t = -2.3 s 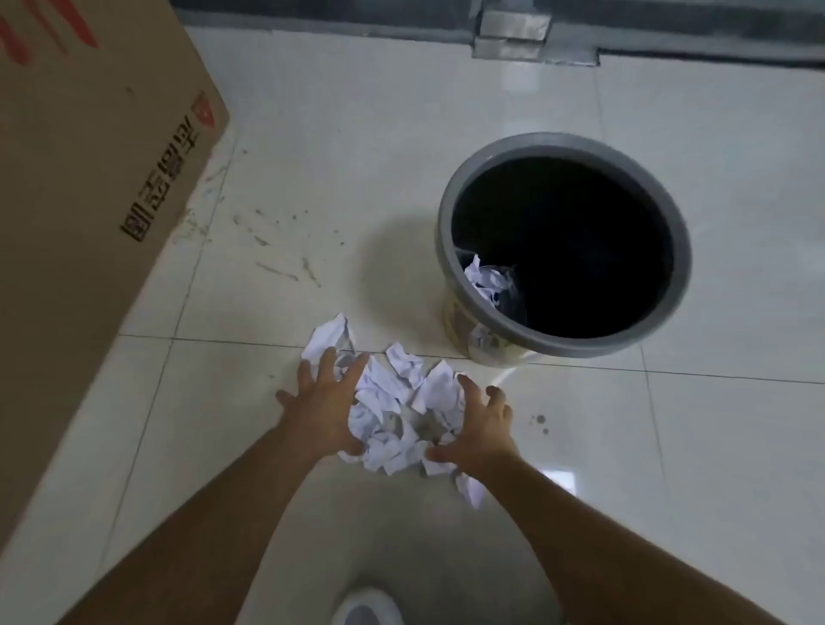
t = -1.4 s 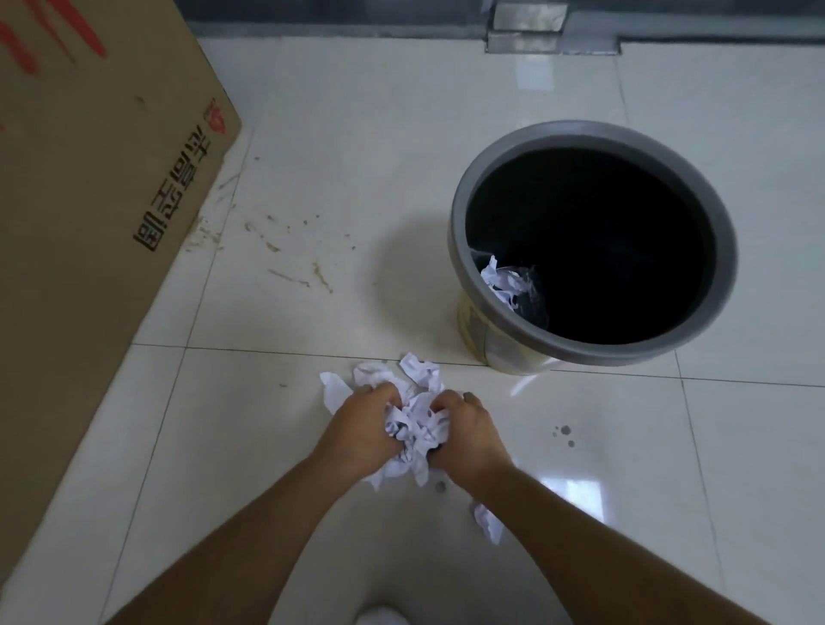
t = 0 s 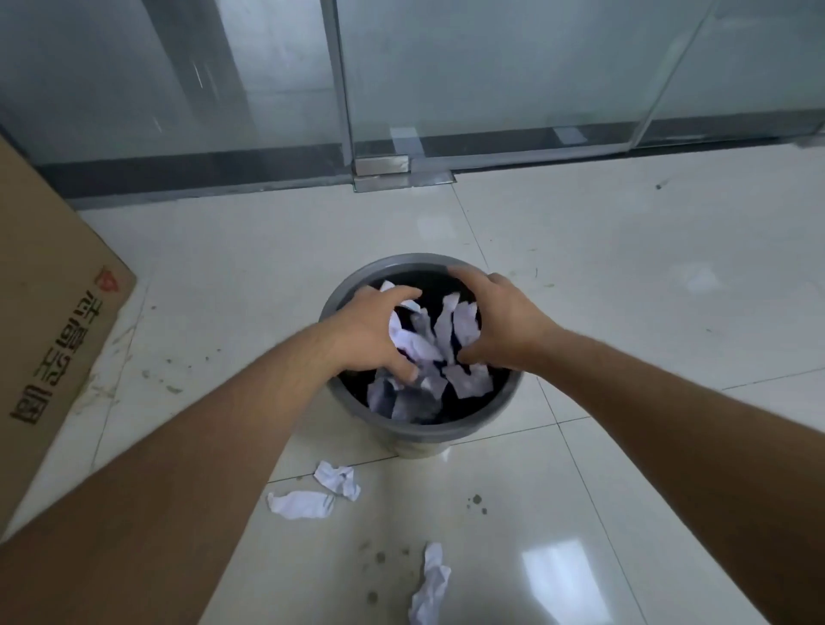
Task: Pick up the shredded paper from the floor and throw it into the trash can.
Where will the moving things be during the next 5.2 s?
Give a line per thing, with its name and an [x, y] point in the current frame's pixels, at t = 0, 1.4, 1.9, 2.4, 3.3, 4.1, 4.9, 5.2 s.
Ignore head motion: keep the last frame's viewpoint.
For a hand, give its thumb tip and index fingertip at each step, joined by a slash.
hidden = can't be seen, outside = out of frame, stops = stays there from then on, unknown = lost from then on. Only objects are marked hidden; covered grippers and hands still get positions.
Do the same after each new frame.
bunch of torn white paper: [428, 354] [415, 381] stops
small crumpled white paper scrap: [338, 481] [346, 527] [258, 417] [398, 286] hidden hidden hidden hidden
long crumpled white paper scrap: [431, 584] [431, 568] [310, 471] [471, 305] hidden hidden hidden hidden
flat white paper strip: [300, 504] [300, 504] [300, 504] [300, 504] [300, 504] [308, 533] [396, 284] hidden
left hand: [418, 379]/[418, 291] [322, 527]/[332, 525] [262, 435]/[267, 433] [387, 311]/[382, 307] [322, 488]/[315, 446] [312, 532]/[316, 526] [389, 287]/[397, 271] [361, 295]/[343, 245]
right hand: [462, 359]/[452, 269] [427, 584]/[423, 567] [296, 507]/[294, 480] [443, 328]/[454, 291] [349, 553]/[349, 506] [334, 552]/[355, 483] [419, 300]/[437, 252] [459, 299]/[490, 241]

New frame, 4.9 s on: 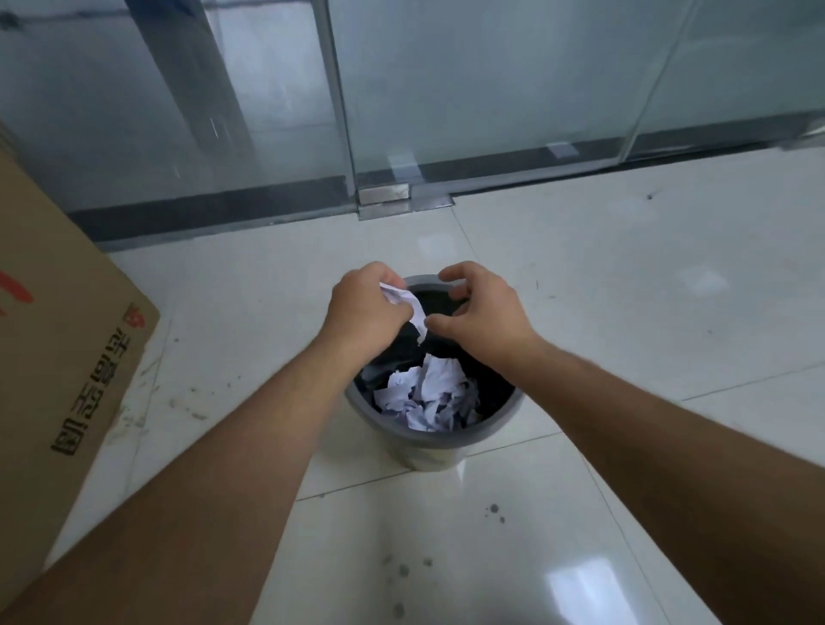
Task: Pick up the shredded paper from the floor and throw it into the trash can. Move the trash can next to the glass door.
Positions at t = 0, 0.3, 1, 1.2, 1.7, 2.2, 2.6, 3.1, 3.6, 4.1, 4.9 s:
bunch of torn white paper: [429, 394] [429, 394] [429, 394] [430, 398] outside hidden hidden hidden hidden hidden hidden
left hand: [400, 308]/[406, 293] [375, 317]/[356, 273] [349, 352]/[346, 322] [341, 353]/[335, 321] unknown
right hand: [427, 319]/[441, 275] [464, 316]/[488, 261] [522, 349]/[517, 319] [532, 341]/[520, 310] unknown

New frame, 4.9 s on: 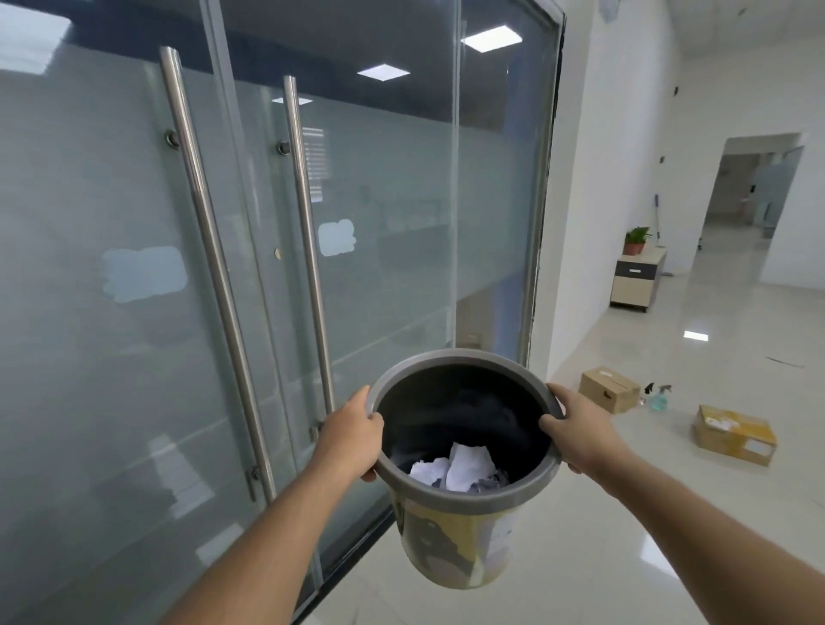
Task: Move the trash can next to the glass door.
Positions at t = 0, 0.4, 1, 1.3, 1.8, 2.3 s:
gray-rimmed trash can: [464, 456] [477, 411] [466, 512] outside outside outside
bunch of torn white paper: [459, 470] [471, 424] [460, 535] outside outside outside
left hand: [377, 409]/[375, 382] [405, 380]/[398, 357] [406, 502]/[396, 478] outside/[400, 615] outside outside
right hand: [545, 420]/[531, 393] [542, 385]/[528, 361] [520, 506]/[515, 478] outside/[512, 615] outside outside

